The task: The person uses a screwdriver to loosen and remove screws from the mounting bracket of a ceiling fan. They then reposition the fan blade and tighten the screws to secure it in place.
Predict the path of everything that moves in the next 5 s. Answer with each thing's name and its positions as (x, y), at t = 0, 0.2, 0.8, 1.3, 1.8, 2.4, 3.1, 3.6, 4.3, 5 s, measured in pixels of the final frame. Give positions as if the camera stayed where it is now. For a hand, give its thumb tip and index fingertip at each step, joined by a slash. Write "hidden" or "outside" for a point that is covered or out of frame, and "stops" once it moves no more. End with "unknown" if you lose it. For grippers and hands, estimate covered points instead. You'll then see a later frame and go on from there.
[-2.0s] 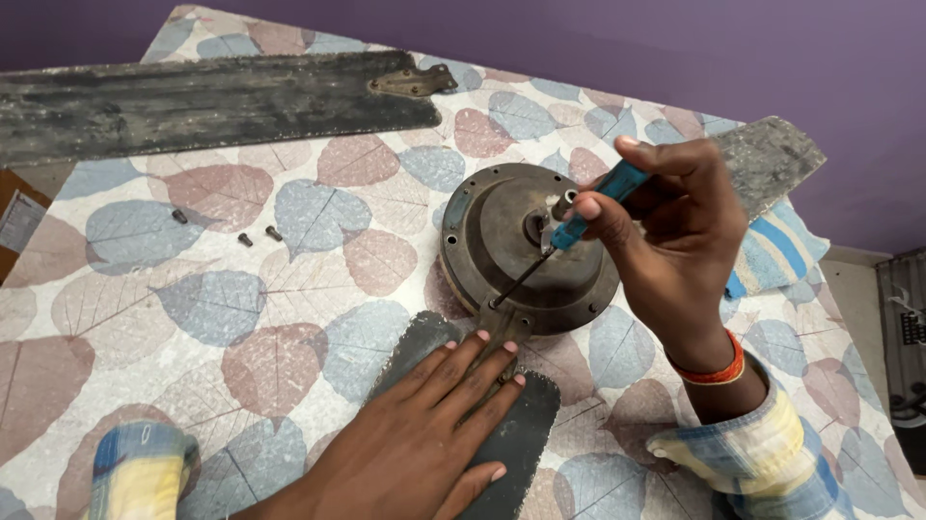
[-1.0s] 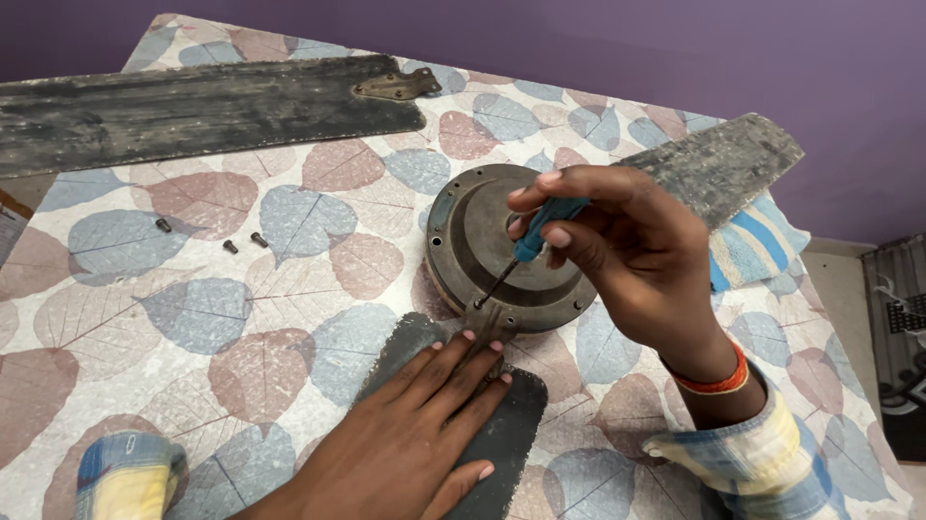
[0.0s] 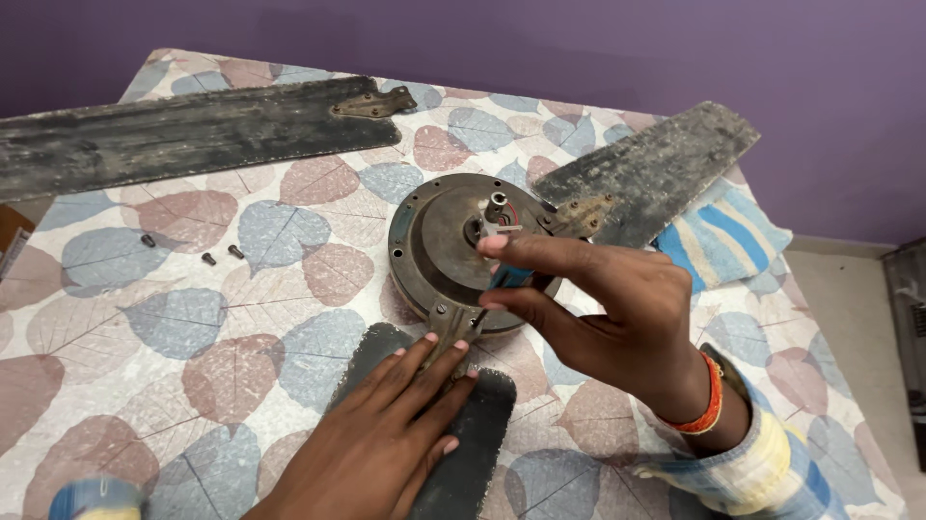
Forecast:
blue-handled screwdriver: (502, 283) (504, 298) (591, 185) (544, 216) (531, 223) (527, 226) (529, 222) (530, 221) (547, 215) (533, 246)
left hand: (454, 447)/(464, 380) (457, 443)/(465, 376) (457, 444)/(467, 378) (471, 461)/(474, 366) (470, 451)/(473, 361) (466, 448)/(472, 359) (461, 450)/(469, 359) (456, 451)/(469, 360) (438, 440)/(472, 368) (435, 438)/(465, 370)
right hand: (490, 297)/(501, 246) (492, 315)/(499, 264) (590, 194)/(564, 174) (533, 217)/(526, 203) (524, 228)/(529, 217) (518, 229)/(532, 219) (520, 223)/(532, 208) (523, 224)/(531, 204) (530, 220)/(539, 184) (563, 230)/(565, 200)

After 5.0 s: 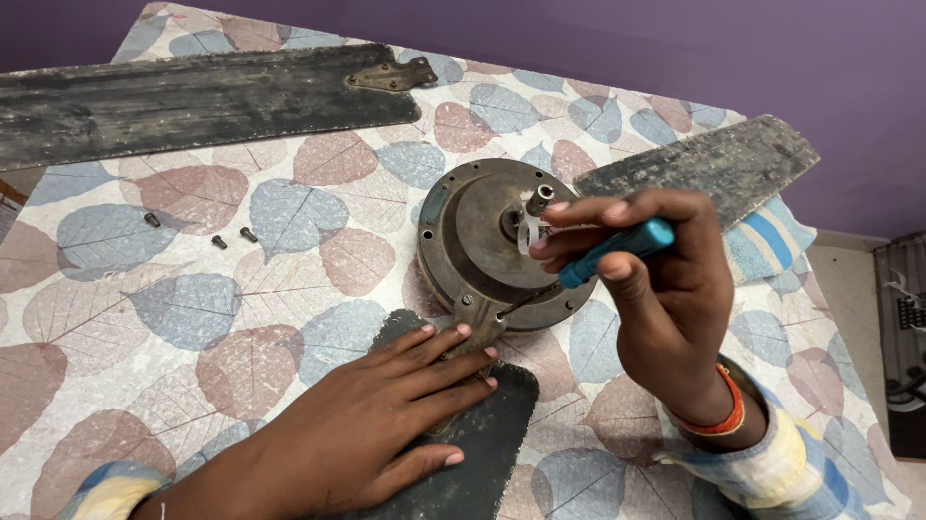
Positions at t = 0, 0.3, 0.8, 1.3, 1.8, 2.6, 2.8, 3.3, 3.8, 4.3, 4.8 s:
blue-handled screwdriver: (582, 270) (578, 273) (567, 276) (544, 265) (535, 266) (552, 268) (519, 307) (513, 280) (546, 260) (554, 260) (554, 262)
right hand: (619, 257)/(621, 220) (610, 269)/(616, 224) (589, 294)/(594, 227) (538, 277)/(552, 200) (557, 261)/(545, 203) (557, 272)/(586, 214) (525, 330)/(536, 289) (517, 295)/(520, 249) (533, 290)/(593, 225) (561, 249)/(618, 213) (556, 252)/(620, 221)

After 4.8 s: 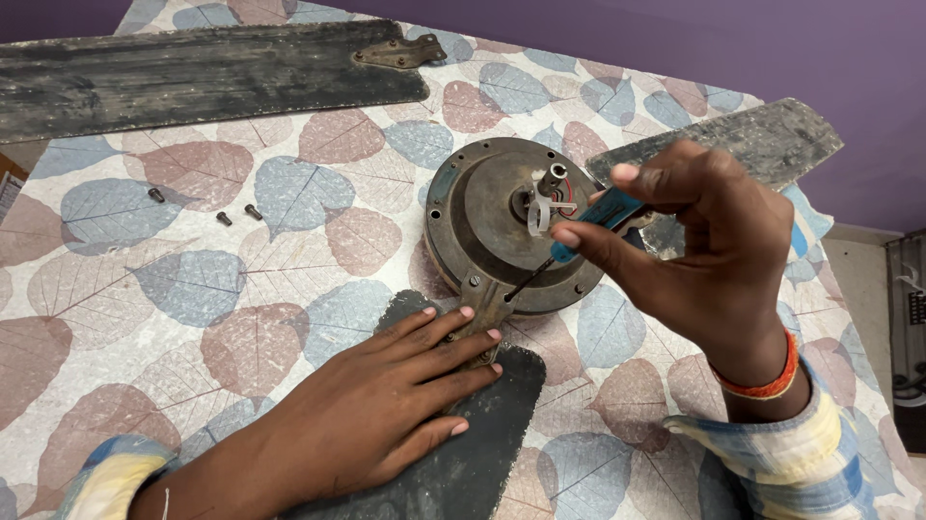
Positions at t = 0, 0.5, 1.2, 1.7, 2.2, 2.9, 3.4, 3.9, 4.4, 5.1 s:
blue-handled screwdriver: (570, 246) (558, 247) (560, 247) (552, 271) (563, 254) (551, 269) (554, 269) (553, 261) (553, 254) (546, 253)
left hand: (462, 431)/(493, 375) (460, 434)/(492, 377) (463, 435)/(493, 377) (463, 430)/(492, 375) (464, 430)/(491, 375) (471, 426)/(495, 374) (472, 431)/(499, 378) (487, 414)/(510, 365) (468, 419)/(506, 370) (459, 392)/(475, 324)
right hand: (573, 235)/(643, 202) (563, 250)/(593, 189) (575, 270)/(597, 198) (571, 293)/(596, 256) (603, 261)/(615, 220) (564, 269)/(573, 225) (544, 254)/(567, 207) (527, 294)/(571, 239) (550, 256)/(592, 210) (541, 256)/(580, 201)

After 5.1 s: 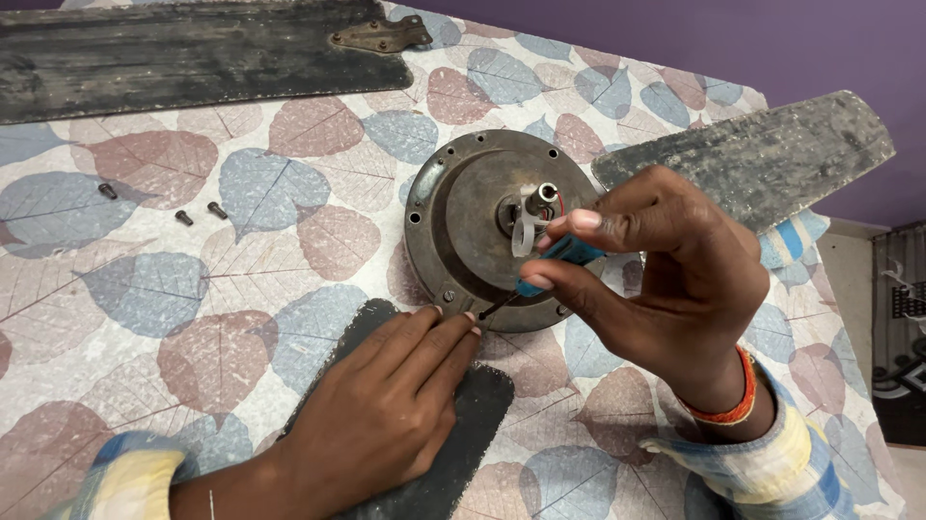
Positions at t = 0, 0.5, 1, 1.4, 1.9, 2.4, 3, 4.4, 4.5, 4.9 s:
blue-handled screwdriver: (541, 274) (534, 278) (535, 280) (520, 288) (524, 277) (525, 283) (532, 299) (691, 274) stops
left hand: (444, 407)/(464, 337) (444, 399)/(463, 343) (432, 403)/(461, 348) (436, 407)/(462, 351) (433, 409)/(464, 354) (432, 408)/(464, 349) (438, 400)/(465, 346) (443, 403)/(470, 355) stops
right hand: (535, 276)/(581, 220) (526, 276)/(578, 223) (533, 274)/(579, 227) (539, 289)/(555, 247) (548, 275)/(527, 214) (535, 297)/(546, 222) (513, 340)/(565, 268) (752, 282)/(780, 221) (752, 282)/(775, 214) (760, 283)/(775, 214)

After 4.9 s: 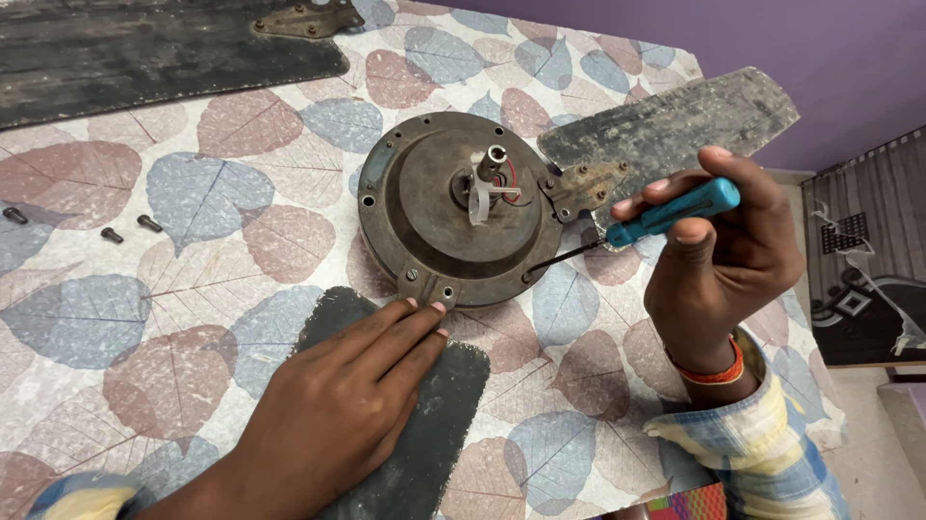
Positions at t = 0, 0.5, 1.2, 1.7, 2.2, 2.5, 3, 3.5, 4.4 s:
blue-handled screwdriver: (631, 231) (635, 240) (636, 237) (636, 243) (626, 249) (626, 257) (621, 269) (617, 274) (611, 263)
right hand: (693, 235)/(702, 166) (692, 249)/(709, 177) (685, 253)/(707, 178) (671, 259)/(732, 186) (638, 259)/(710, 207) (638, 267)/(714, 220) (628, 281)/(703, 232) (624, 286)/(699, 239) (623, 272)/(664, 213)

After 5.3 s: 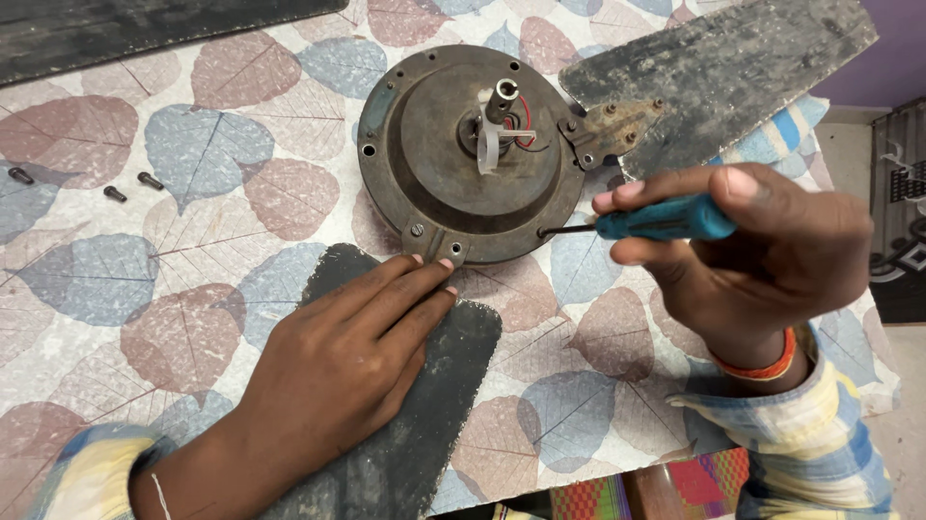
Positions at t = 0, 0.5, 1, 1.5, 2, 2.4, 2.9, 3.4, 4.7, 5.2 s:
blue-handled screwdriver: (629, 224) (617, 258) (491, 339) (490, 339) (553, 363) (727, 158) (673, 152) (553, 368) (497, 345) (493, 341)
right hand: (633, 246)/(716, 171) (591, 292)/(660, 235) (481, 405)/(433, 405) (475, 412)/(436, 409) (549, 390)/(537, 355) (808, 120)/(836, 85) (743, 107)/(756, 77) (538, 416)/(543, 392) (486, 424)/(446, 402) (462, 417)/(442, 382)

